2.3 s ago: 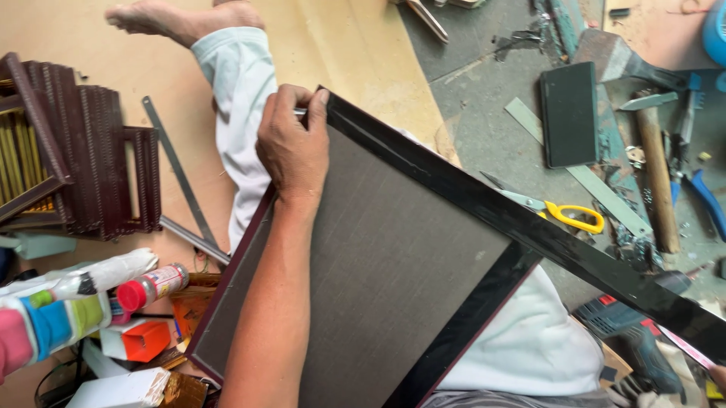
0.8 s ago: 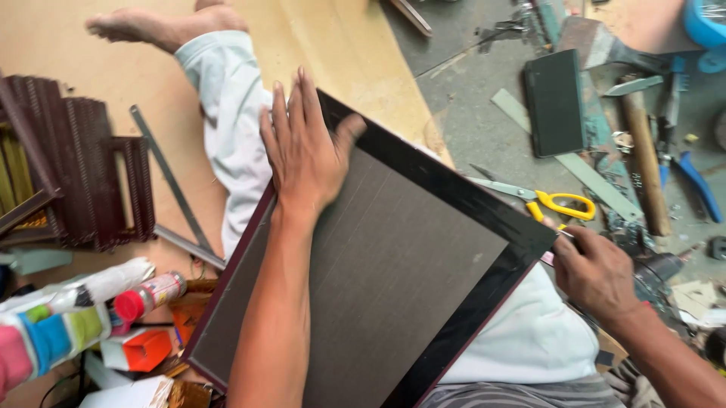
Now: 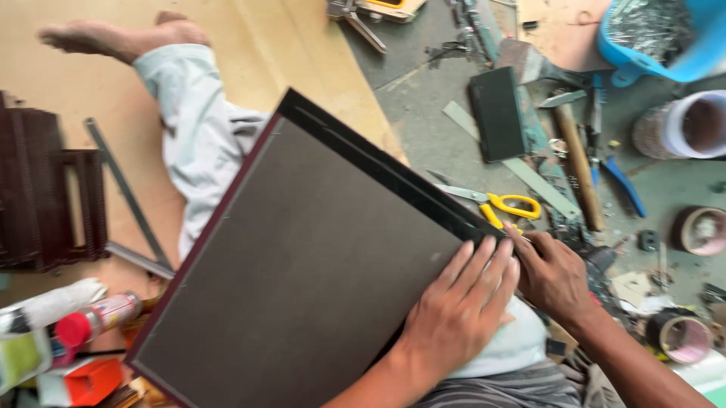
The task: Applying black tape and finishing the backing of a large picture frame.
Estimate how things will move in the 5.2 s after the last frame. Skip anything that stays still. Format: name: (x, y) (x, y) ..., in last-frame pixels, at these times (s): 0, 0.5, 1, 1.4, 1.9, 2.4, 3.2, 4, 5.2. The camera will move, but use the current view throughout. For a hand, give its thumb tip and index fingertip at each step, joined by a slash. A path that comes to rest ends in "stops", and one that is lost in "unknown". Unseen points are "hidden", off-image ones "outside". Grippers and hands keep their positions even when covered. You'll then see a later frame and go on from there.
large maroon picture frame: (312, 278) (319, 289) (318, 273) (320, 269) (312, 272) (301, 275) (321, 268) (341, 251) (311, 280)
wide black tape roll: (595, 312) (664, 355) (620, 388) (615, 384) (595, 379) (586, 381) outside outside outside
yellow-handled scissors: (488, 199) (488, 199) (497, 204) (505, 203) (538, 203) (621, 217) (582, 234) (575, 218) (575, 218)
left hand: (515, 333)/(508, 273) (560, 281)/(566, 275) (579, 330)/(591, 309) (579, 334)/(598, 307) (580, 333)/(587, 307) (574, 336)/(590, 313) (585, 359)/(601, 334) (529, 261)/(502, 232) (585, 329)/(591, 314)
right hand: (519, 258)/(513, 230) (683, 341)/(671, 300) (510, 219)/(514, 197) (512, 231)/(524, 206) (557, 229)/(559, 212) (645, 213)/(643, 180) (597, 269)/(588, 242) outside (596, 258)/(574, 233)

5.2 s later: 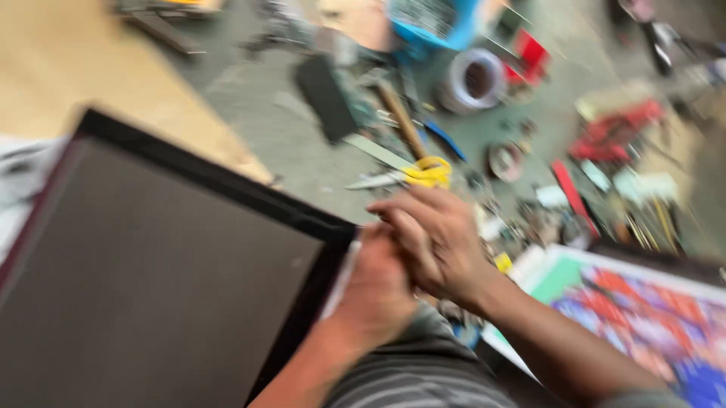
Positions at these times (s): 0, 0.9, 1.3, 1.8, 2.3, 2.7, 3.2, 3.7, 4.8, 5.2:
large maroon picture frame: (142, 300) (142, 300) (142, 300) (142, 300) (142, 300) (142, 300) (142, 300) (142, 300) (109, 281) (228, 326)
wide black tape roll: hidden (383, 265) (409, 266) (404, 268) (404, 263) (361, 232) (344, 234) (261, 301) outside (293, 322)
left hand: (425, 277)/(425, 262) (323, 271)/(354, 275) (347, 326)/(367, 287) (351, 316)/(364, 297) (347, 310)/(364, 297) (332, 291)/(326, 258) (329, 292)/(307, 256) outside outside (177, 378)/(171, 378)
right hand: (412, 209)/(395, 193) (361, 208)/(346, 233) (373, 193)/(358, 223) (367, 194)/(352, 224) (362, 190)/(350, 219) (365, 245)/(359, 220) (333, 266)/(334, 257) (220, 346)/(194, 339) (293, 303)/(288, 302) (361, 263)/(357, 259)

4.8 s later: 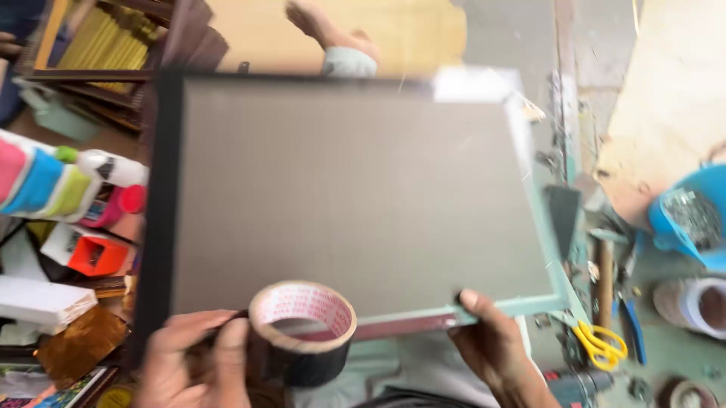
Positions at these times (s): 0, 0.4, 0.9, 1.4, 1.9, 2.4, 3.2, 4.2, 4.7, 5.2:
large maroon picture frame: (346, 204) (364, 290) (374, 278) (374, 278) (374, 278) (374, 278) (439, 230) (504, 209) (504, 209) (463, 249)
wide black tape roll: (302, 331) (424, 310) (505, 288) (602, 364) (609, 354) (630, 369) hidden hidden hidden hidden
narrow black tape roll: outside outside outside outside outside outside outside (591, 343) (571, 339) (589, 337)
left hand: (234, 326)/(218, 320) (391, 282)/(384, 280) (483, 258)/(469, 256) (490, 176)/(480, 179) (555, 315)/(549, 331) (480, 251)/(480, 240) (505, 288)/(501, 254) (604, 289)/(594, 279) (580, 283)/(571, 281) (465, 129)/(454, 130)
right hand: (479, 298)/(468, 296) (521, 317)/(511, 313) (496, 324)/(527, 273) (610, 363)/(639, 334) (605, 362)/(627, 325) (645, 355)/(645, 336) outside (667, 323)/(643, 317) (638, 315)/(631, 312) (601, 317)/(612, 291)

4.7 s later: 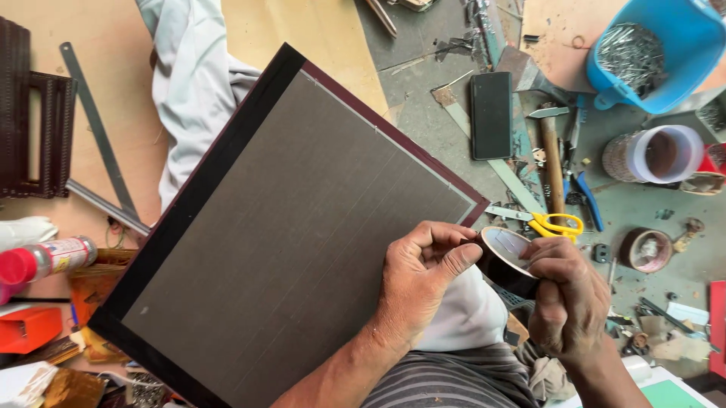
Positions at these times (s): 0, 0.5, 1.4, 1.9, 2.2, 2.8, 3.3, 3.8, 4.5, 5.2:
large maroon picture frame: (289, 249) (319, 252) (331, 252) (339, 249) (344, 265) (322, 252) (319, 236) (311, 233) (295, 247) (287, 246)
narrow black tape roll: (510, 261) (540, 240) (532, 228) (540, 228) (545, 238) (538, 227) (551, 236) (555, 237) (549, 252) (553, 258)
yellow-handled scissors: (535, 219) (535, 219) (535, 219) (535, 219) (535, 219) (535, 219) (535, 219) (552, 197) (612, 175) (568, 187)
left hand: (473, 249)/(467, 242) (290, 59)/(276, 66) (305, 68)/(290, 67) (302, 64)/(285, 66) (287, 59)/(283, 66) (498, 284)/(489, 193) (516, 265)/(513, 251) (511, 209)/(528, 190) (505, 220)/(542, 211) (508, 227)/(550, 218)
right hand: (548, 270)/(540, 267) (522, 257)/(529, 226) (514, 240)/(515, 214) (512, 242)/(511, 216) (519, 249)/(513, 223) (513, 236)/(510, 214) (539, 254)/(563, 215) (579, 221)/(578, 198) (621, 184)/(635, 153) (580, 188)/(586, 162)

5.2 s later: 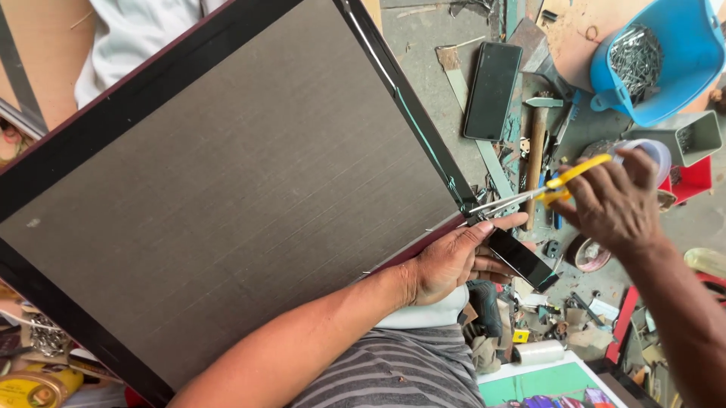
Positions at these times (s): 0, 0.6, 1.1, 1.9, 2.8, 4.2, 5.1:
large maroon picture frame: (227, 198) (226, 205) (226, 205) (226, 205) (226, 205) (283, 206) (269, 196)
narrow black tape roll: (523, 260) (525, 270) (447, 300) (360, 220) (495, 260) (489, 245) (487, 233)
yellow-handled scissors: (547, 189) (541, 185) (516, 229) (523, 232) stops
left hand: (484, 220)/(522, 219) (491, 226)/(528, 226) (423, 269)/(453, 256) (329, 209)/(352, 169) (252, 56)/(241, 55) outside (419, 182)/(404, 76)
right hand: (551, 195)/(564, 168) (562, 182)/(560, 175) (522, 233)/(516, 221) (475, 218)/(485, 185) (478, 286)/(493, 241) (472, 238)/(481, 206) (468, 231)/(473, 200)

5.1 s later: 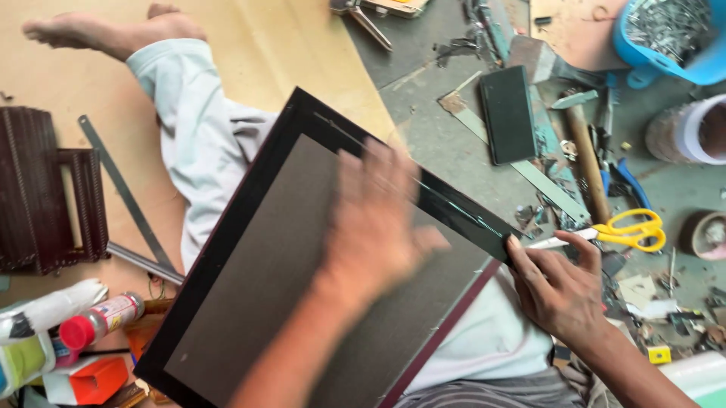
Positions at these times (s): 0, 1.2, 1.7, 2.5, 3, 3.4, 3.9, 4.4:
large maroon picture frame: (323, 278) (312, 282) (303, 290) (290, 284) (290, 284) (271, 326) (203, 198) (307, 315)
narrow black tape roll: (533, 266) (559, 286) (566, 298) (566, 301) (441, 366) (338, 391) outside (279, 224)
yellow-handled scissors: (600, 232) (601, 223) (655, 205) (572, 206) (619, 236) (600, 250) (560, 278) (485, 333)
left hand: (443, 238)/(403, 154) (517, 259)/(540, 233) (514, 266)/(547, 243) (515, 267)/(560, 255) (403, 342)/(443, 334) outside/(325, 363) outside (249, 213)/(282, 193)
right hand: (516, 266)/(507, 238) (642, 226)/(631, 206) (680, 237)/(683, 213) (611, 188)/(591, 186) (644, 208)/(624, 195) (227, 203)/(233, 166) (430, 170)/(438, 157) unknown

